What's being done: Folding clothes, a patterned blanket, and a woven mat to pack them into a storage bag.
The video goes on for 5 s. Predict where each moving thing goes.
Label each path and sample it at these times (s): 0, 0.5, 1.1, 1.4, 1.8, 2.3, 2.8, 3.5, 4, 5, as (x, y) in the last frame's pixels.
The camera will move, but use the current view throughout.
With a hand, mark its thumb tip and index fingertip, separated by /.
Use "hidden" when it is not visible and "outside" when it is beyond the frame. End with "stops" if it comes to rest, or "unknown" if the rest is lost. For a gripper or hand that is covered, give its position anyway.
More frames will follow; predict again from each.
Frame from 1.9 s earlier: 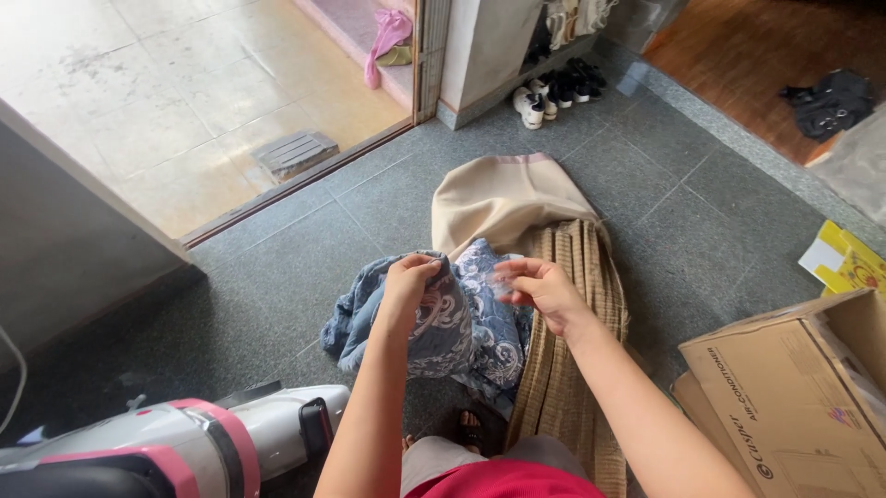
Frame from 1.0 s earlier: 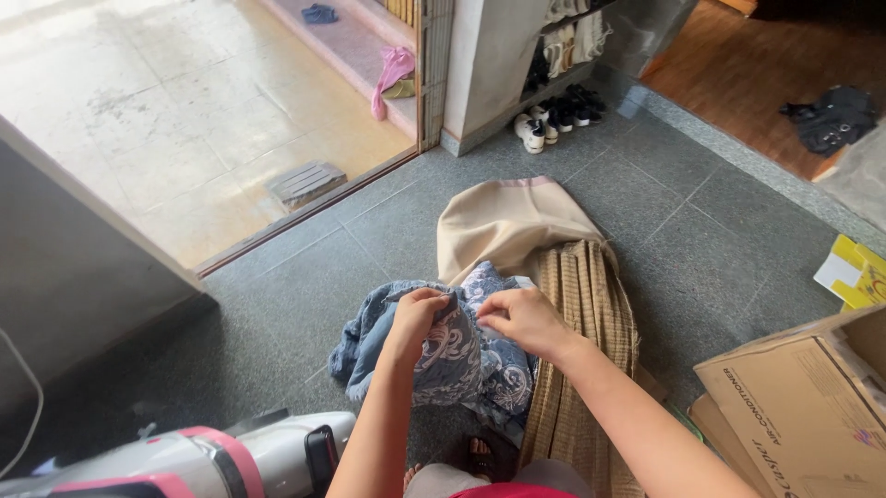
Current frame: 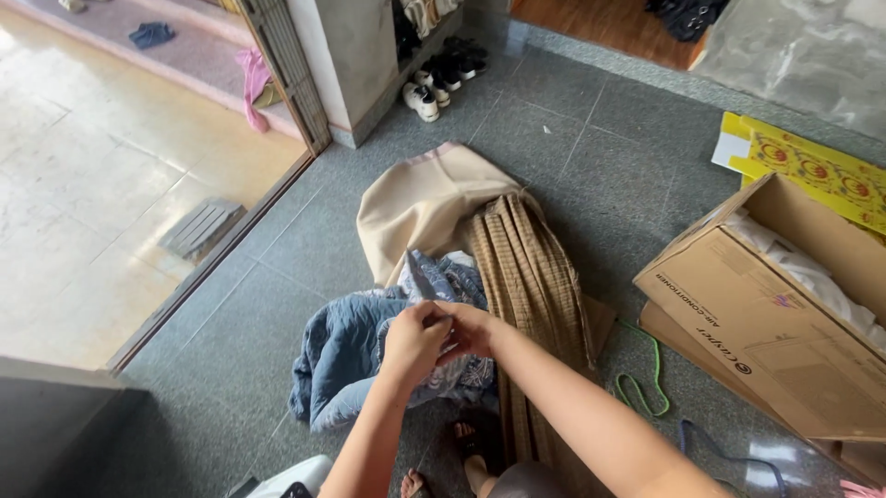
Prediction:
blue floral quilted blanket: (381, 353) (368, 371) (390, 386) (387, 382) (335, 394) (366, 413) (359, 427) (316, 467) (316, 481) (281, 457)
left hand: (444, 322)/(443, 320) (405, 345)/(397, 342) (421, 416)/(413, 412) (334, 361)/(343, 365) (381, 411)/(385, 373) (297, 418)/(349, 422) (263, 365)/(278, 356) (283, 382)/(234, 359) (291, 398)/(290, 377) outside
right hand: (433, 298)/(422, 318) (411, 366)/(399, 358) (444, 378)/(414, 361) (472, 359)/(458, 338) (368, 362)/(369, 369) (367, 387)/(358, 399) (375, 366)/(360, 383) (296, 398)/(299, 389) (301, 441)/(287, 413) (282, 267)/(260, 261)

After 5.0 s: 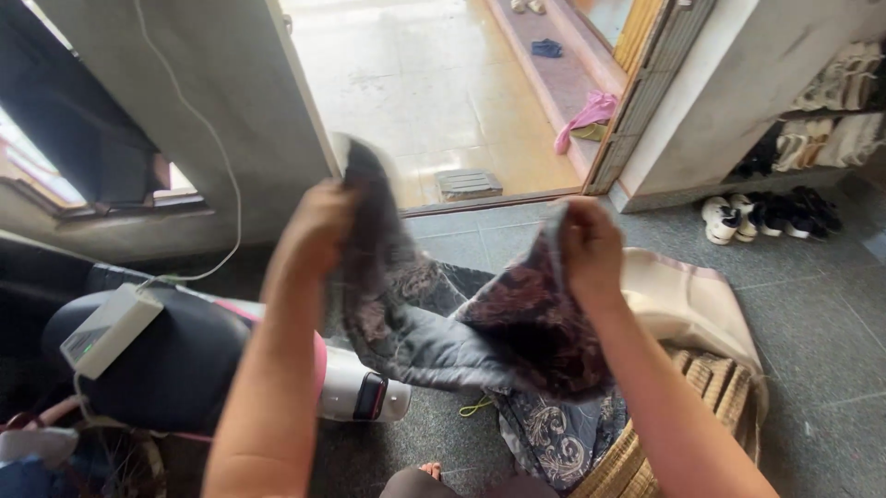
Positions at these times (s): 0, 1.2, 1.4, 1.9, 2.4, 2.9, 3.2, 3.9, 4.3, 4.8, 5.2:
blue floral quilted blanket: (457, 325) (429, 444) (413, 455) (411, 440) (340, 483) outside (353, 487) outside outside outside outside
left hand: (359, 189)/(362, 193) (433, 355)/(440, 334) (394, 366)/(400, 355) outside (283, 490)/(229, 433) (307, 486)/(328, 460) outside outside outside (332, 436)/(297, 387) (311, 427)/(301, 407)
right hand: (571, 222)/(565, 208) (444, 334)/(429, 318) (435, 343)/(431, 340) (466, 334)/(461, 330) (398, 401)/(394, 394) (436, 415)/(426, 395) (435, 467)/(422, 429) (396, 445)/(377, 437) (403, 381)/(395, 367) (342, 394)/(331, 367) (390, 417)/(387, 389)

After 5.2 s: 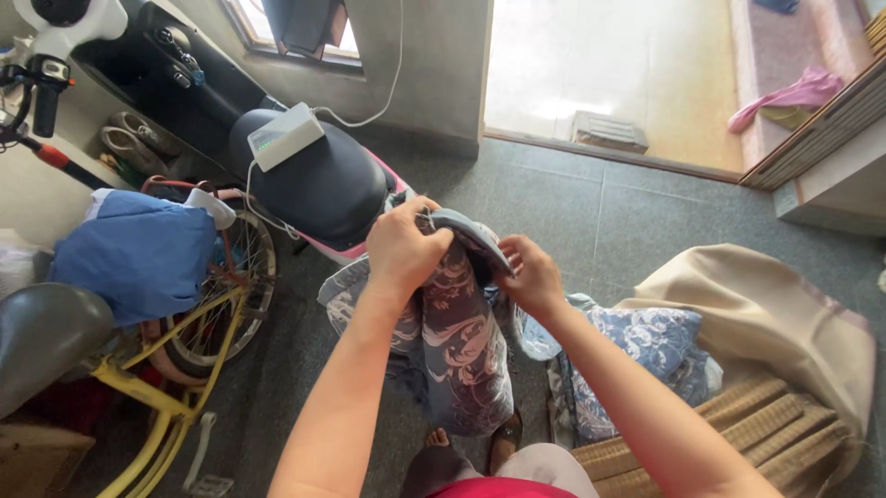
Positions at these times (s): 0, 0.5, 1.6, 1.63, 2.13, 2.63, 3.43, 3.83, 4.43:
blue floral quilted blanket: (450, 332) (410, 320) (448, 323) (448, 324) (426, 327) (453, 266) (466, 251) (446, 261) (509, 265)
left hand: (445, 228)/(440, 213) (354, 223)/(347, 210) (430, 267)/(409, 232) (428, 262)/(411, 234) (424, 247)/(429, 231) (405, 159)/(401, 151) (420, 117)/(436, 115) (377, 123)/(389, 117) (408, 182)/(402, 172)
right hand: (492, 268)/(497, 245) (513, 293)/(523, 284) (430, 242)/(416, 226) (428, 244)/(415, 227) (457, 277)/(471, 232) (519, 299)/(534, 272) (518, 275)/(507, 271) (600, 325)/(576, 306) (747, 285)/(756, 292)

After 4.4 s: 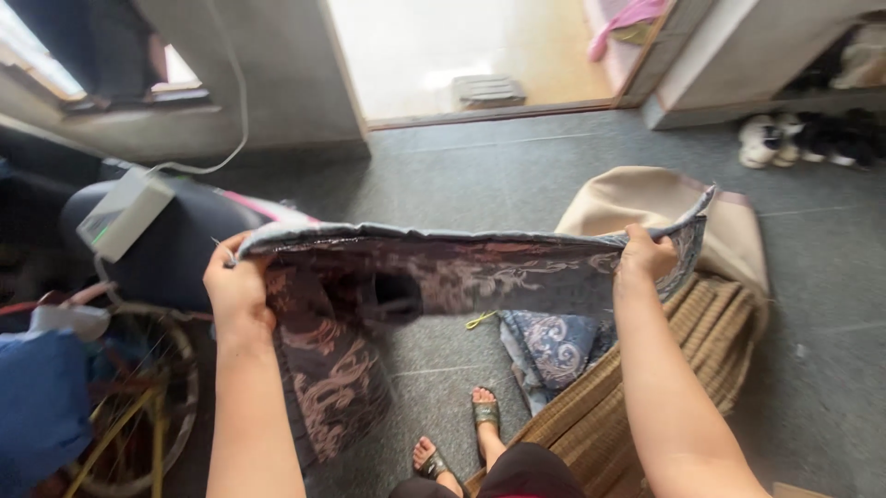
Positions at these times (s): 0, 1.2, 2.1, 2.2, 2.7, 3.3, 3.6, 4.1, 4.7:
blue floral quilted blanket: (408, 284) (394, 331) (384, 368) (382, 368) (372, 378) (364, 389) (355, 384) (408, 350) (599, 312)
left hand: (265, 240)/(254, 231) (396, 263)/(401, 254) (411, 304)/(419, 285) (414, 313)/(423, 295) (372, 317)/(376, 278) (332, 326)/(337, 295) (66, 380)/(138, 385) outside/(81, 369) (546, 165)/(561, 205)
right hand: (628, 222)/(637, 225) (434, 355)/(413, 309) (387, 277)/(383, 260) (379, 279)/(372, 246) (387, 262)/(373, 255) (377, 283)/(377, 279) (480, 209)/(473, 206) (658, 132)/(658, 126) (745, 182)/(746, 186)

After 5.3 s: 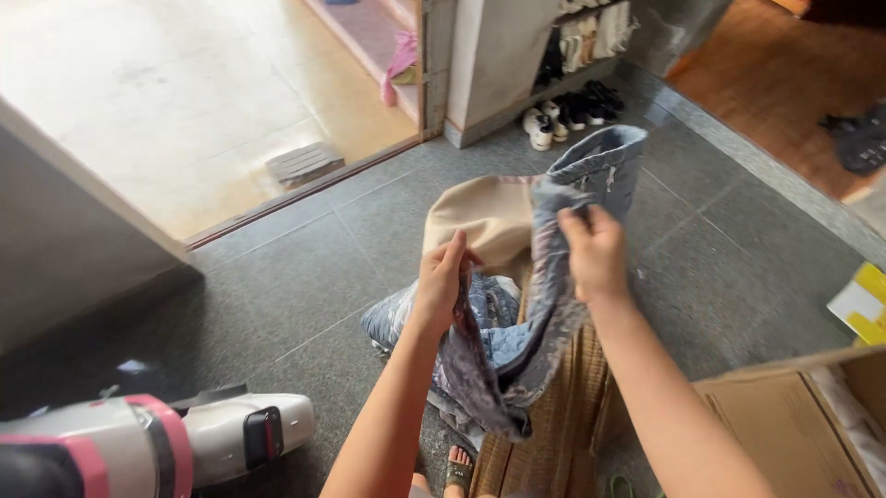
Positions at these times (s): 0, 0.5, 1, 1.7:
blue floral quilted blanket: (512, 318) (478, 313) (437, 285) (420, 274)
left hand: (460, 235)/(478, 265) (496, 175)/(518, 200) (428, 144)/(483, 161) (466, 333)/(455, 313)
right hand: (569, 211)/(563, 211) (517, 242)/(519, 233) (458, 243)/(481, 220) (496, 194)/(502, 188)

